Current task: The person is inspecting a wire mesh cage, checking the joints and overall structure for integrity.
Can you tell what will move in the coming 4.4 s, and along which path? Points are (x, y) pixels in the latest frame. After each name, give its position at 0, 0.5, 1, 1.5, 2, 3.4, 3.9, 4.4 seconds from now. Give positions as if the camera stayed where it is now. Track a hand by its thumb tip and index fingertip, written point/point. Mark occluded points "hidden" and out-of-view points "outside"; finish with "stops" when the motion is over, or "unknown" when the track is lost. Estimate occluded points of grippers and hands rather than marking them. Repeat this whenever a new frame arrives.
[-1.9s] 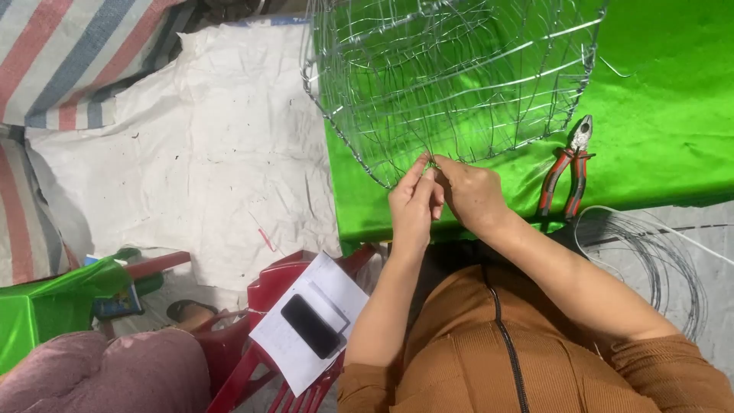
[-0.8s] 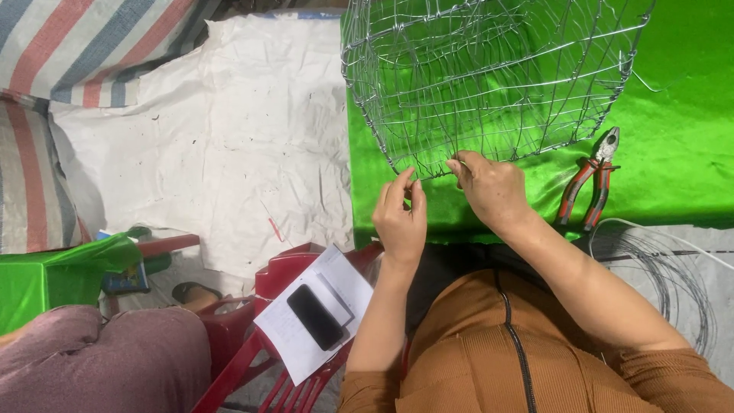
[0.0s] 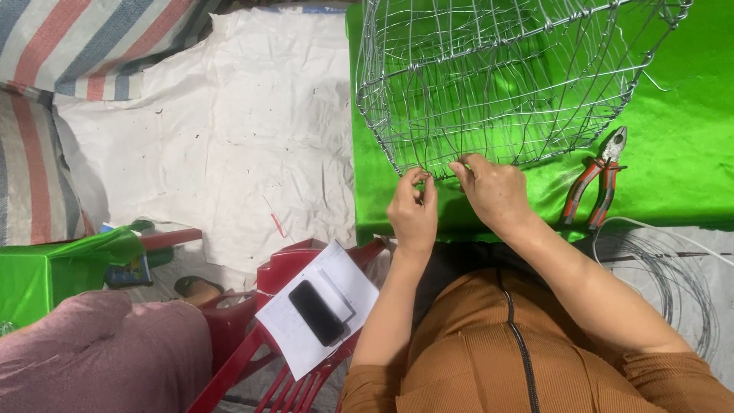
left hand: (426, 180)/(418, 169) (440, 187)/(435, 174) (440, 196)/(437, 190) (443, 197)/(438, 175) (434, 180)/(437, 177) (440, 192)/(441, 195) (431, 189)/(432, 190) (435, 202)/(431, 193)
right hand: (454, 167)/(463, 164) (453, 167)/(461, 165) (452, 175)/(455, 172) (459, 183)/(459, 171) (464, 185)/(460, 179) (463, 177)/(471, 181) (463, 180)/(470, 179) (468, 193)/(472, 184)

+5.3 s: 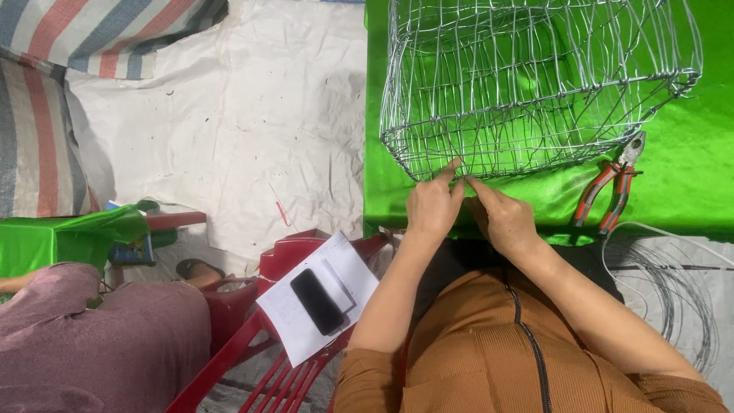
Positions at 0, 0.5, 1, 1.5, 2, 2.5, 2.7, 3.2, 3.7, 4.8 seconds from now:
right hand: (483, 196)/(465, 178) (485, 195)/(463, 174) (478, 196)/(464, 174) (480, 195)/(463, 174) (474, 190)/(473, 179) (467, 185)/(466, 171) (467, 183)/(471, 166) (460, 180)/(467, 167) (463, 178)/(464, 168) (464, 175)/(464, 167)

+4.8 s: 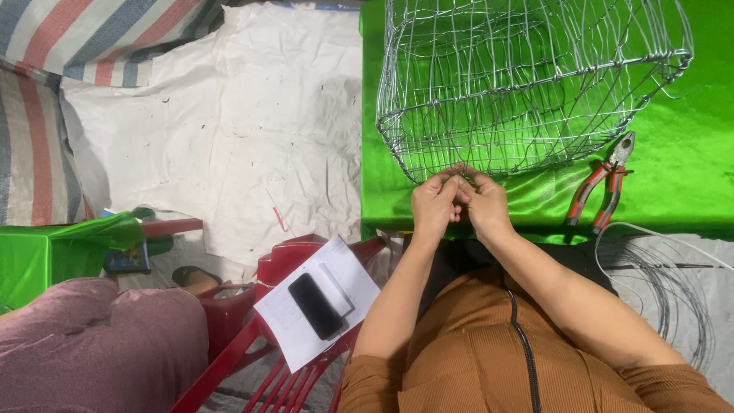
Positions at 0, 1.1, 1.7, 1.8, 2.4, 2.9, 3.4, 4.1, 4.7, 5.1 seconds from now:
wire mesh cage: (521, 76) (519, 81) (523, 73) (524, 74) (530, 86) (527, 66) (522, 53) outside outside outside
left hand: (457, 180)/(460, 177) (440, 191)/(438, 176) (440, 176)/(446, 178) (440, 183)/(442, 181) (454, 184)/(444, 181) (442, 194)/(431, 184) (431, 94)/(395, 51) outside outside (405, 6)/outside
right hand: (458, 176)/(458, 169) (465, 202)/(456, 169) (459, 203)/(454, 173) (458, 202)/(454, 175) (459, 204)/(457, 174) (532, 205)/(534, 174) (608, 54)/(617, 29) outside outside outside

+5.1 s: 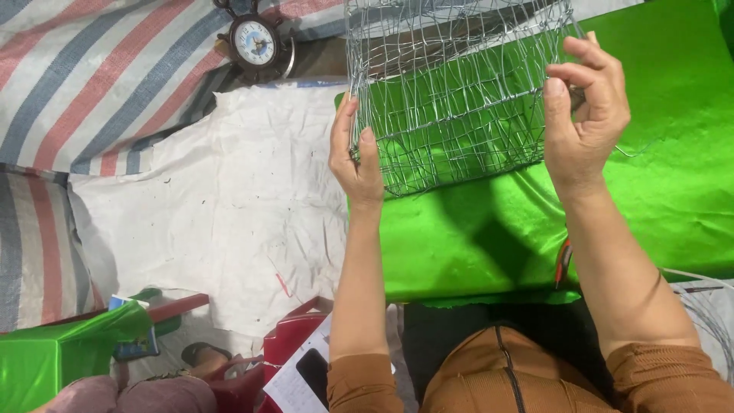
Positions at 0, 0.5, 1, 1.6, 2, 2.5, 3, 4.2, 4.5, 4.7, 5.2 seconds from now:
wire mesh cage: (461, 89) (462, 100) (469, 98) (459, 105) (458, 101) (458, 98) (455, 98) (456, 97) (458, 97) (457, 97) (462, 103)
left hand: (366, 130)/(353, 101) (381, 197)/(360, 184) (427, 199)/(421, 182) (431, 191)/(426, 182) (434, 187)/(434, 180) (432, 197)/(417, 174) (430, 212)/(424, 198) (433, 186)/(434, 178) (431, 188)/(435, 177) (431, 189)/(437, 178) (429, 202)/(421, 190)
right hand: (557, 77)/(552, 72) (547, 81)/(602, 37) (491, 189)/(508, 173) (458, 193)/(461, 173) (457, 181)/(457, 169) (466, 166)/(461, 164) (466, 164)/(460, 164) (459, 169)/(456, 170) (459, 169)/(456, 170) (457, 168)/(456, 169) (456, 176)/(457, 176)

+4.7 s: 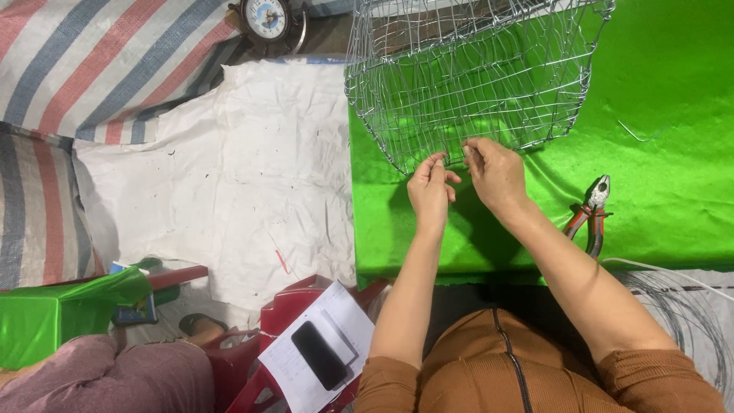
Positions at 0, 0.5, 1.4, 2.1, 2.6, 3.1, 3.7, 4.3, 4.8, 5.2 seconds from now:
left hand: (439, 164)/(446, 153) (436, 177)/(428, 165) (428, 189)/(417, 174) (431, 177)/(424, 163) (426, 171)/(421, 161) (424, 172)/(420, 165) (419, 174)/(416, 167) (431, 180)/(377, 169) (428, 178)/(393, 165) (425, 176)/(392, 163)

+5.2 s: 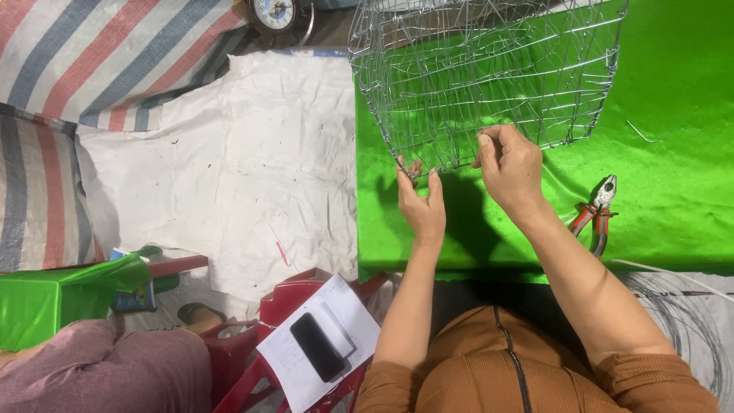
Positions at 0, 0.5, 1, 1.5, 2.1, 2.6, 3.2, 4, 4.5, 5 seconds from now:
wire mesh cage: (483, 70) (482, 70) (483, 70) (483, 77) (486, 74) (489, 75) (489, 76) (490, 76) (493, 77) (497, 82)
left hand: (433, 172)/(400, 158) (428, 174)/(402, 160) (429, 176)/(405, 159) (438, 182)/(400, 165) (431, 182)/(409, 161) (425, 170)/(415, 158) (426, 169)/(422, 161) (426, 170)/(421, 161) (426, 173)/(422, 166) (421, 147)/(432, 135)
right hand: (485, 136)/(481, 140) (482, 137)/(479, 141) (483, 138)/(480, 142) (483, 144)/(479, 147) (482, 148)/(480, 150) (478, 151)/(476, 152) (469, 156)/(473, 155) (474, 155)/(476, 155) (476, 158)/(480, 157) (476, 163)/(479, 161)

